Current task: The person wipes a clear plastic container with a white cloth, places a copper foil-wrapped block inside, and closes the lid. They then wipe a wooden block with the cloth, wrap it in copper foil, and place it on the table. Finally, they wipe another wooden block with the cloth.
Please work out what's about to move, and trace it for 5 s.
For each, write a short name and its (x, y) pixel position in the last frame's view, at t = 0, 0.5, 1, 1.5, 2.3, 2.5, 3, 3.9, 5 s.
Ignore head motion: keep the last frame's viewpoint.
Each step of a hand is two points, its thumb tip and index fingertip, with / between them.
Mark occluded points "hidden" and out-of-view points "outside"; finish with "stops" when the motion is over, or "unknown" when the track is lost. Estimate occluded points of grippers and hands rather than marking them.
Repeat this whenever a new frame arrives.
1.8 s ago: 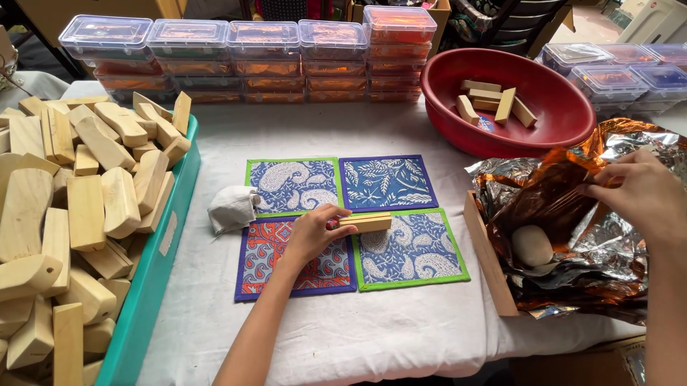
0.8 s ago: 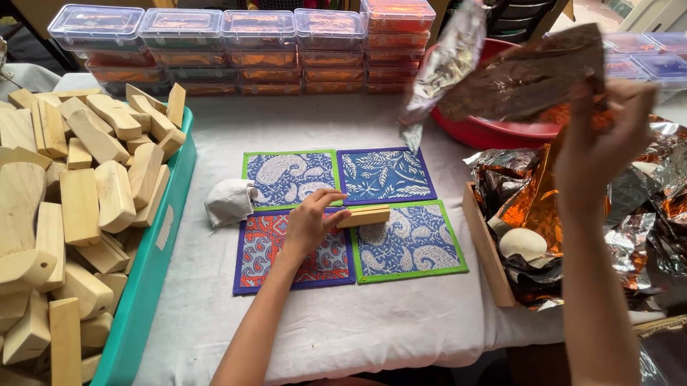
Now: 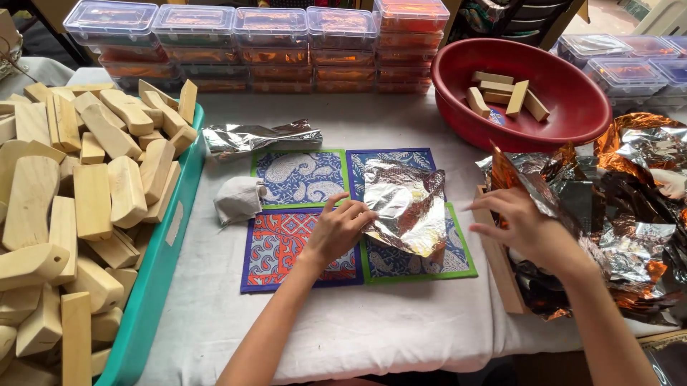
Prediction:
stack of wooden blocks: hidden hidden (349, 216) (349, 216) (349, 216) (349, 216) (349, 216) hidden (394, 194)
copper and silver foil sheet: (406, 206) (401, 211) (396, 203) (396, 203) (396, 203) (396, 203) (396, 203) (377, 195) (337, 168)
copper and silver foil sheet: (263, 138) (263, 138) (263, 138) (347, 90) (562, 238) (562, 241) (546, 243) stops
round white stone: (532, 250) (530, 251) (548, 229) (594, 250) (618, 228) (589, 223) (559, 240) (562, 248) (562, 248)
left hand: (371, 223)/(374, 217) (362, 228)/(373, 219) (305, 145)/(297, 142) (355, 106)/(356, 83) (578, 279)/(564, 250) (571, 277)/(558, 238) (480, 237)/(479, 219) (355, 203)/(342, 185) (338, 211)/(337, 197)
right hand: (469, 231)/(468, 209) (532, 268)/(522, 235) (551, 245)/(564, 214) (594, 257)/(609, 228) (602, 244)/(630, 204) (570, 239)/(593, 205) (551, 256)/(554, 223) (363, 234)/(362, 191) (403, 209)/(407, 186)

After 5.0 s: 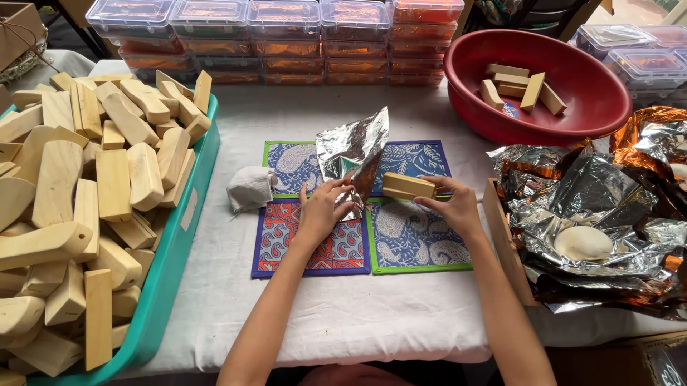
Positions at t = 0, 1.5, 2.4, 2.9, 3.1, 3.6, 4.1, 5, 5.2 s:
stack of wooden blocks: (408, 187) (365, 252) (387, 212) (388, 212) (387, 212) (389, 215) (395, 212) stops
copper and silver foil sheet: (352, 159) (360, 177) (383, 174) (380, 176) (381, 174) (382, 169) (379, 176) stops
left hand: (351, 203)/(351, 189) (370, 228)/(382, 206) (374, 227)/(373, 201) (377, 231)/(374, 202) (377, 230)/(374, 202) (388, 243)/(381, 212) (391, 239)/(386, 229) (394, 246)/(386, 235) (393, 234)/(385, 225)
right hand: (417, 202)/(421, 179) (388, 257)/(372, 230) (401, 222)/(398, 195) (398, 229)/(394, 199) (400, 228)/(396, 200) (400, 231)/(398, 203) (402, 229)/(398, 201) (403, 229)/(400, 199) (401, 239)/(398, 200)

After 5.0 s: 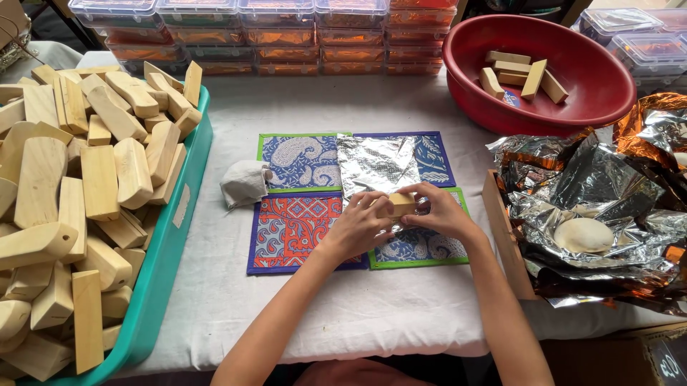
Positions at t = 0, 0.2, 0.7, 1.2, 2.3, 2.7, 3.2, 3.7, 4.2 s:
copper and silver foil sheet: (378, 169) (378, 171) (379, 171) (377, 181) (376, 183) (376, 186) (376, 191) stops
left hand: (393, 241)/(384, 229) (391, 228)/(383, 219) (379, 217)/(376, 203) (380, 217)/(373, 195) (379, 219)/(379, 198) (377, 220)/(373, 201) (375, 214)/(364, 200) (376, 227)/(365, 189) (375, 216)/(357, 204)
right hand: (402, 223)/(398, 193) (400, 233)/(397, 193) (401, 215)/(396, 192) (400, 213)/(400, 202) (398, 220)/(394, 195) (394, 217)/(394, 200) (394, 210)/(400, 199) (395, 227)/(393, 197) (394, 215)/(399, 200)

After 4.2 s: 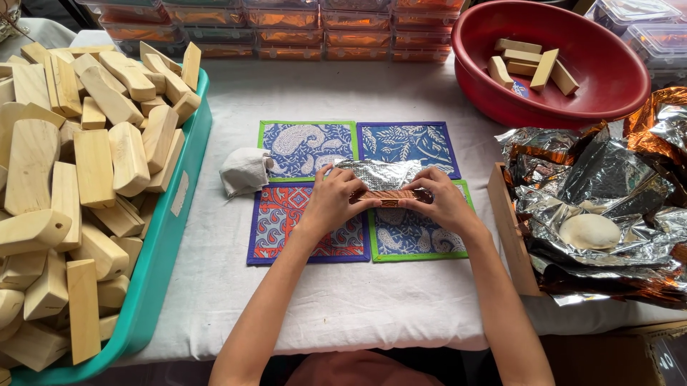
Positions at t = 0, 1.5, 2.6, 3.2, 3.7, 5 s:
copper and silver foil sheet: (384, 187) (376, 190) (391, 181) (392, 174) (382, 187) (402, 200)
left hand: (379, 207)/(361, 195) (358, 184)/(344, 170) (379, 203)/(373, 179) (398, 201)/(391, 179) (392, 194)/(373, 153) (385, 210)/(388, 189)
right hand: (399, 207)/(404, 191) (396, 210)/(396, 170) (428, 174)/(425, 150) (406, 188)/(404, 185) (400, 193)/(399, 181) (416, 178)/(419, 175)

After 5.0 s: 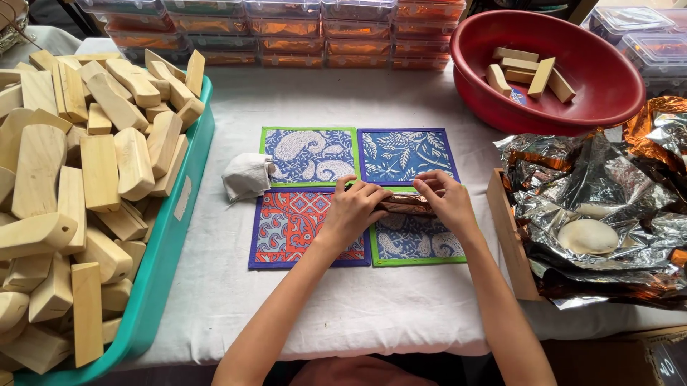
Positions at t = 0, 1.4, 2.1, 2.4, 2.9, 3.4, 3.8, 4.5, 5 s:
copper and silver foil sheet: (401, 204) (388, 201) (387, 201) (389, 204) (376, 171) (283, 126) (285, 129) (282, 135) (282, 135)
white cloth: (247, 176) (247, 176) (247, 176) (247, 176) (247, 176) (247, 176) (247, 176) (258, 164) (383, 208)
left hand: (385, 214)/(388, 193) (383, 212)/(380, 190) (376, 220)/(371, 192) (376, 221)/(372, 193) (363, 195)/(351, 168) (292, 138)/(270, 139) (293, 148)/(267, 144) (271, 170)/(243, 152) (369, 202)/(376, 195)
right hand: (416, 182)/(418, 179) (399, 218)/(394, 187) (400, 218)/(398, 186) (401, 219)/(403, 191) (394, 197)/(419, 156) (375, 206)/(390, 170) (378, 206)/(389, 171) (379, 206)/(390, 172) (385, 203)/(384, 178)

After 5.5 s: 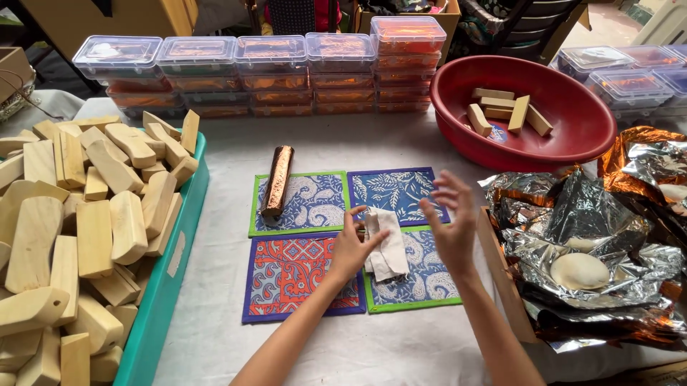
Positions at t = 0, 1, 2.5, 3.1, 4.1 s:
white cloth: (386, 244) (380, 235) (379, 230) stops
bunch of wooden blocks: (518, 114) (512, 125) (462, 134) (460, 143) (387, 133)
left hand: (388, 233)/(363, 209) (369, 247)/(355, 236) (368, 243)/(356, 231) (369, 241)/(356, 230) (373, 234)/(362, 224)
right hand: (423, 201)/(441, 177) (503, 145)/(509, 124) (458, 155)/(451, 132) (464, 158)/(469, 150) (398, 162)/(398, 134)

